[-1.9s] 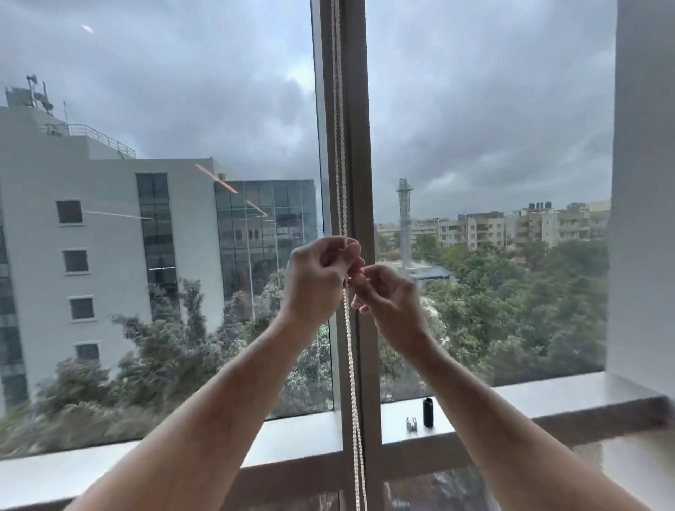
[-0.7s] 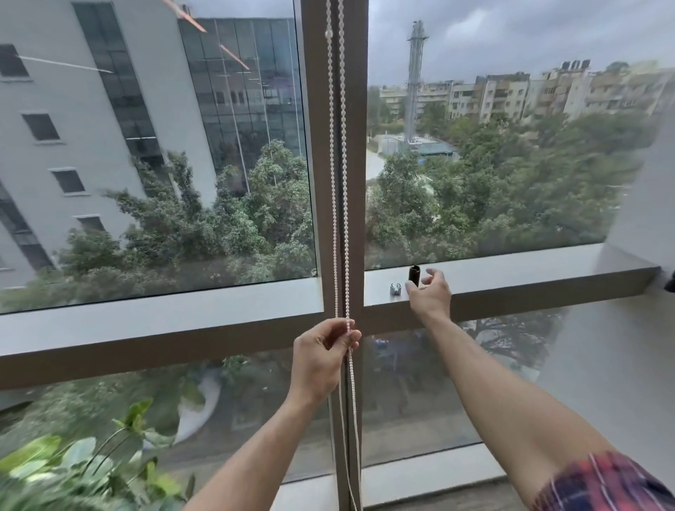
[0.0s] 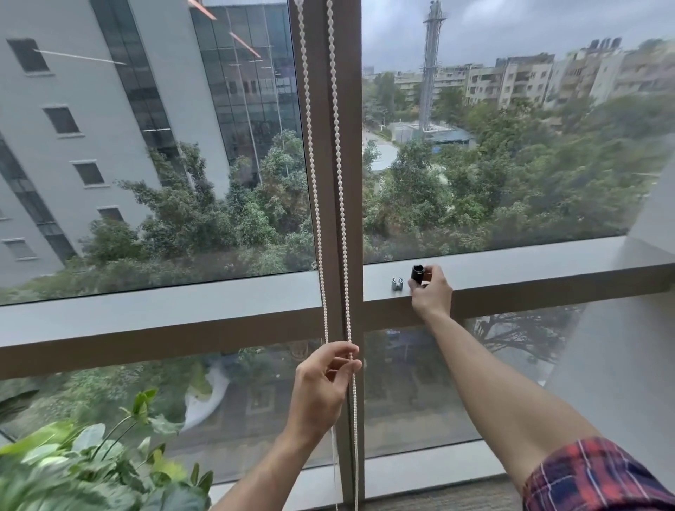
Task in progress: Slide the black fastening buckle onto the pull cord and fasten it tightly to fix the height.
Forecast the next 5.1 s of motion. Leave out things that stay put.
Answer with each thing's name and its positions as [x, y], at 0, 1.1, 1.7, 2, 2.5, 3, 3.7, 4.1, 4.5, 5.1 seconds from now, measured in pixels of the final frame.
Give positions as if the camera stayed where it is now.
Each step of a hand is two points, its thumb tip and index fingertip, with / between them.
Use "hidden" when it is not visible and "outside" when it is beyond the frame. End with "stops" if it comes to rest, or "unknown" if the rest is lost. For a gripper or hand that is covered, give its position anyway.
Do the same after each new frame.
white beaded pull cord: [347, 295] [345, 295] [345, 299] [339, 301] [335, 301] [338, 295] [330, 293] [333, 295] [330, 299] [327, 300]
black cylindrical buckle: [418, 274] [353, 330] [341, 337] [340, 341] [337, 337] [341, 333] [335, 333] [331, 338] [332, 339] [326, 341]
small translucent buckle cap: [397, 284] [397, 284] [397, 284] [397, 284] [397, 284] [397, 284] [394, 288] [365, 304] [351, 315] [345, 332]
left hand: [359, 364]/[359, 350] [367, 335]/[359, 301] [354, 348]/[352, 313] [352, 355]/[351, 320] [351, 351]/[348, 318] [356, 347]/[352, 318] [348, 345]/[344, 317] [346, 351]/[341, 322] stops
right hand: [412, 281]/[421, 274] [359, 336]/[357, 322] [340, 337]/[346, 326] [340, 348]/[345, 330] [349, 350]/[352, 334] [391, 300]/[399, 290] [386, 290]/[397, 286] [355, 309]/[362, 298] [348, 324]/[348, 310] [336, 340]/[340, 321]

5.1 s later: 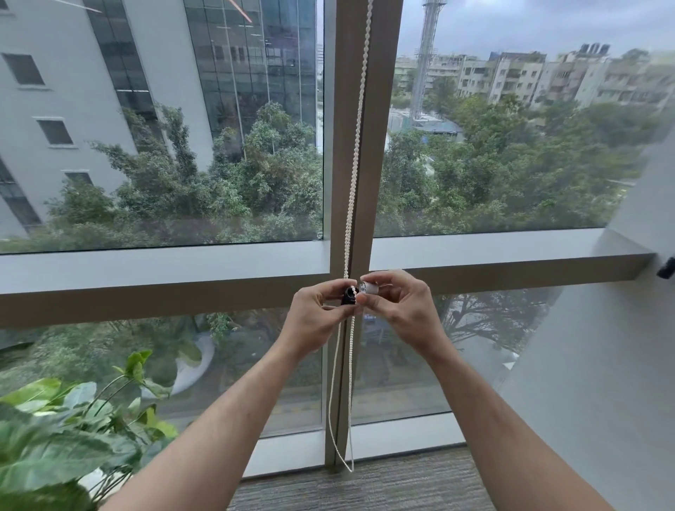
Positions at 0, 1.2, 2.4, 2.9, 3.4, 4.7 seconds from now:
white beaded pull cord: [347, 261] [344, 258] [347, 258] [344, 260] [347, 260] [359, 318]
black cylindrical buckle: [349, 296] [347, 295] [349, 308] [346, 307] [352, 298] [385, 389]
small translucent buckle cap: [368, 288] [348, 285] [346, 288] [345, 291] [353, 286] [371, 394]
left hand: [362, 307]/[361, 282] [362, 305]/[361, 281] [357, 305]/[364, 288] [358, 307]/[362, 290] [359, 310]/[362, 282] [361, 355]/[358, 342]
right hand: [356, 296]/[361, 280] [360, 283]/[348, 268] [359, 284]/[344, 270] [364, 289]/[343, 275] [366, 270]/[353, 277] [358, 396]/[375, 373]

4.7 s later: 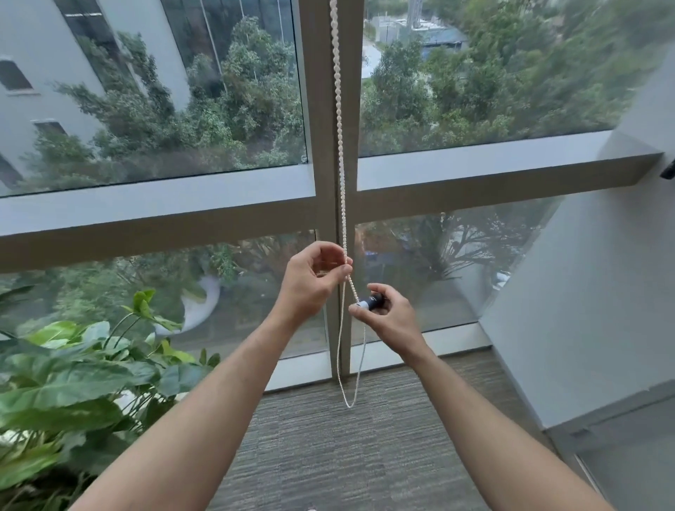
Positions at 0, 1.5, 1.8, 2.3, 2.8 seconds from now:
white beaded pull cord: [345, 234] [357, 353] [357, 363] [356, 366] [341, 344]
black cylindrical buckle: [376, 301] [377, 411] [373, 417] [360, 419] [350, 407]
small translucent buckle cap: [362, 306] [369, 410] [367, 415] [358, 414] [350, 402]
left hand: [349, 269]/[345, 257] [362, 373]/[362, 370] [362, 380]/[362, 377] [359, 389]/[360, 384] [351, 397]/[350, 382]
right hand: [350, 309]/[366, 289] [362, 411]/[369, 409] [360, 412]/[368, 416] [353, 410]/[352, 416] [353, 412]/[360, 394]

